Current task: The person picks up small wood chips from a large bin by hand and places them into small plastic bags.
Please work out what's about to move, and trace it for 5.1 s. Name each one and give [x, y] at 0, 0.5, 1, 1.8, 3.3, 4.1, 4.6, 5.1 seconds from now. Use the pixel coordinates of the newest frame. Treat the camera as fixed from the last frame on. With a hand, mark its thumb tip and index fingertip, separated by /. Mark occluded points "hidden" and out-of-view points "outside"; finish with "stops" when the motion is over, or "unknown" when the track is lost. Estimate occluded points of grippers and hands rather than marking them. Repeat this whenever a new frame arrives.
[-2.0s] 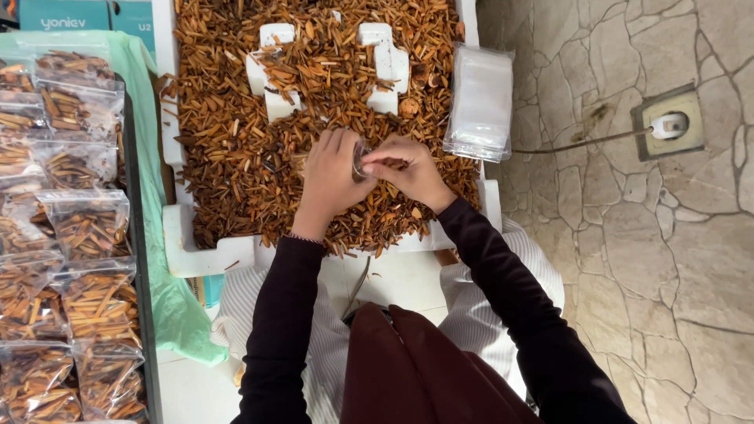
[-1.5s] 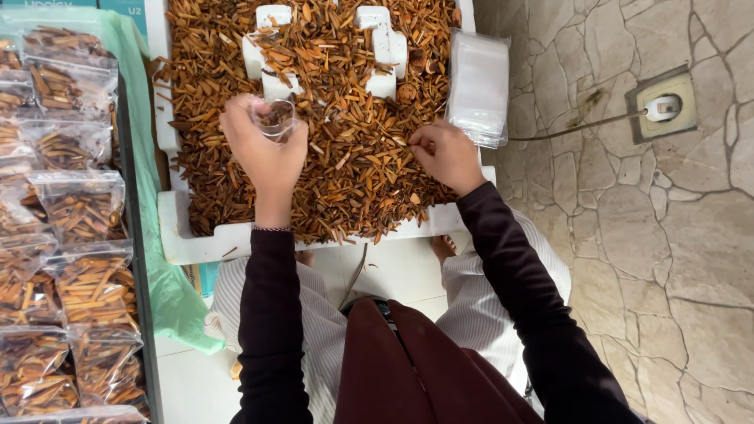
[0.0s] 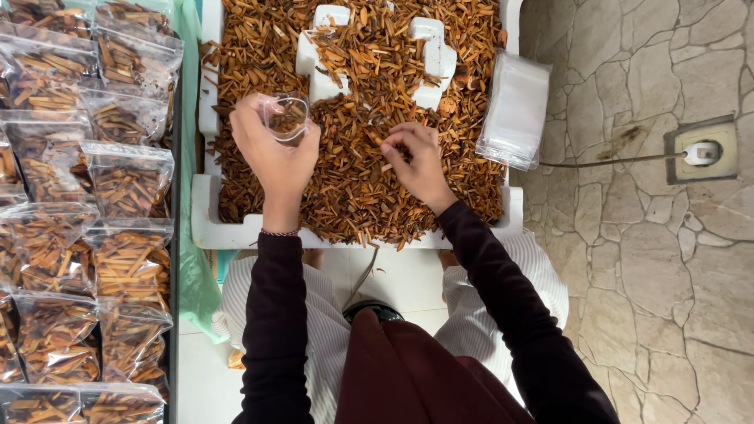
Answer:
small clear zip bag: [289, 120] [372, 139] [328, 116] [334, 123] [304, 113] [313, 114] [320, 112] [322, 111]
small bunch of brown wood chips: [386, 147] [406, 123] [404, 123] [401, 122] hidden hidden hidden hidden
left hand: [301, 127]/[275, 113] [382, 148]/[370, 123] [339, 127]/[316, 106] [342, 136]/[323, 114] [323, 118]/[295, 99] [327, 118]/[304, 105] [335, 115]/[311, 101] [337, 114]/[313, 100]
right hand: [384, 145]/[386, 148] [409, 129]/[411, 124] [388, 149]/[384, 146] [406, 125]/[398, 123] [408, 138]/[404, 138] [424, 136]/[434, 125] [423, 142]/[425, 138] [407, 154]/[411, 144]

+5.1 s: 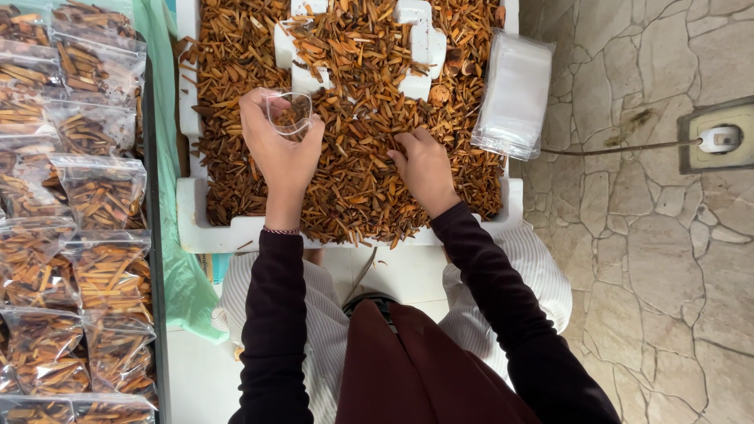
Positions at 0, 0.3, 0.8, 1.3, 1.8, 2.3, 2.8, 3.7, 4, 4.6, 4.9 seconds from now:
right hand: [394, 150]/[398, 139] [407, 145]/[404, 137] [390, 141]/[390, 135] [396, 137]/[393, 140] [428, 106]/[415, 100] [391, 109]/[389, 107] [392, 97]/[388, 97] [424, 91]/[420, 98] [435, 88]/[436, 100] [383, 118]/[397, 112] [396, 121]/[399, 114]

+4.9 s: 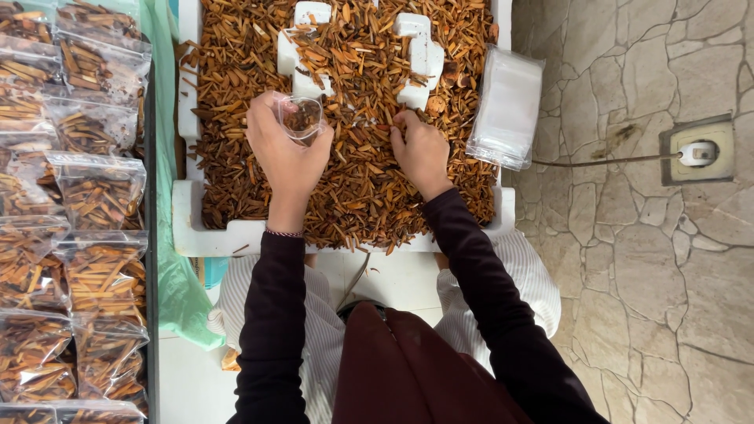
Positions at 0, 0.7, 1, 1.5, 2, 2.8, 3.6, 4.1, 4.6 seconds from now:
small clear zip bag: [302, 118] [302, 117] [302, 117] [306, 117] [364, 142] [386, 151] [292, 117] [265, 116] [250, 117]
small bunch of brown wood chips: hidden hidden hidden hidden [404, 111] [403, 134] hidden hidden hidden
left hand: [318, 128]/[287, 110] [318, 127]/[288, 108] [320, 127]/[288, 108] [324, 127]/[291, 106] [369, 148]/[362, 128] [394, 169]/[385, 137] [317, 119]/[283, 96] [290, 116]/[254, 100] [276, 119]/[240, 104]
right hand: [396, 128]/[399, 122] [402, 112]/[396, 102] [404, 113]/[406, 111] [405, 120]/[414, 120] [409, 113]/[404, 123] [442, 106]/[404, 122] [491, 89]/[460, 87] [470, 93]/[450, 93] [425, 103]/[412, 99]

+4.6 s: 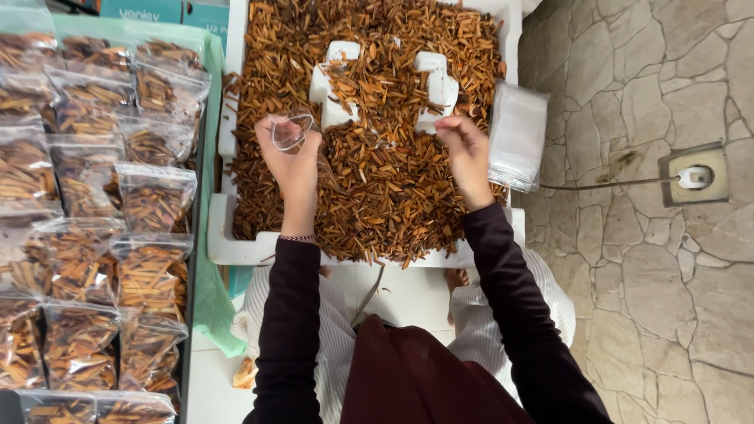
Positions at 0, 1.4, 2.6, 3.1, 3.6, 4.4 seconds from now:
small clear zip bag: [295, 135] [315, 133] [319, 139] [346, 135] [338, 137] [326, 138]
small bunch of brown wood chips: hidden hidden [417, 140] [430, 133] [401, 152] [420, 153]
left hand: [316, 138]/[287, 124] [338, 129]/[314, 123] [344, 134]/[317, 128] [370, 135]/[344, 125] [362, 136]/[333, 124] [351, 136]/[325, 126]
right hand: [444, 128]/[434, 124] [418, 166]/[410, 163] [423, 147]/[418, 141] [437, 127]/[425, 121] [410, 150]/[397, 144] [425, 159]/[420, 155]

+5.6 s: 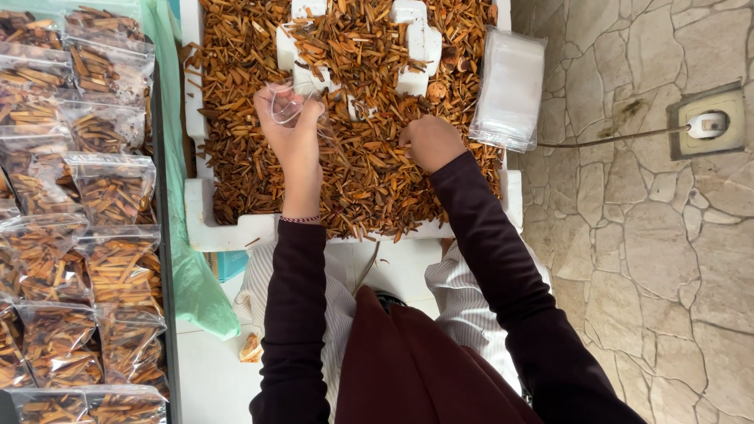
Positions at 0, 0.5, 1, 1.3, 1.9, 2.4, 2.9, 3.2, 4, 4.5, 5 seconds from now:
small clear zip bag: [292, 110] [291, 110] [286, 110] [283, 110] [259, 112] [249, 114] [251, 116] [250, 117] [316, 119] [375, 133] [382, 133]
small bunch of brown wood chips: hidden hidden [427, 90] [438, 90] hidden hidden hidden hidden [402, 106] [392, 121] [384, 133]
left hand: [322, 103]/[290, 95] [319, 104]/[286, 96] [310, 104]/[283, 95] [307, 104]/[280, 94] [287, 106]/[253, 102] [276, 106]/[241, 103] [274, 111]/[243, 103] [273, 111]/[243, 104] [330, 129]/[312, 109] [385, 149]/[372, 122] [393, 152]/[378, 129]
right hand: [407, 151]/[405, 144] [399, 148]/[400, 143] [429, 86]/[427, 88] [434, 71]/[431, 80] [354, 135]/[356, 137] [367, 116]/[363, 122] [349, 128]/[344, 141] [330, 158]/[345, 154] [402, 77]/[390, 100] [404, 79]/[386, 105] [422, 74]/[375, 81]

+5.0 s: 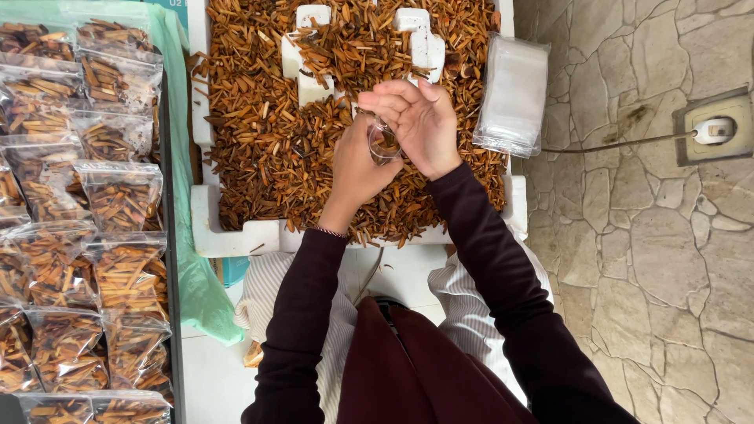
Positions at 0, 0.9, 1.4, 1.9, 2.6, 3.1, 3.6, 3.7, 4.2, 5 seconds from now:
small clear zip bag: [384, 140] [282, 123] [299, 119] [311, 118] [316, 114] [312, 113] [297, 128] [296, 128] [302, 123] [315, 120]
stack of empty clear plastic bags: [511, 95] [517, 94] [517, 90] [515, 89] [512, 66] [517, 70] stops
left hand: [395, 159]/[380, 136] [300, 119]/[276, 110] [316, 116]/[293, 104] [329, 116]/[306, 104] [332, 114]/[313, 99] [329, 113]/[306, 98] [324, 126]/[288, 111] [323, 128]/[289, 111] [327, 122]/[292, 106] [343, 120]/[310, 103]
right hand: [423, 83]/[376, 90] [502, 93]/[493, 89] [501, 140]/[488, 106] [505, 140]/[486, 114] [521, 99]/[499, 107] [514, 115]/[497, 102] [496, 165]/[490, 151] [492, 164]/[491, 154] [491, 173]/[493, 164] [439, 179]/[445, 167]

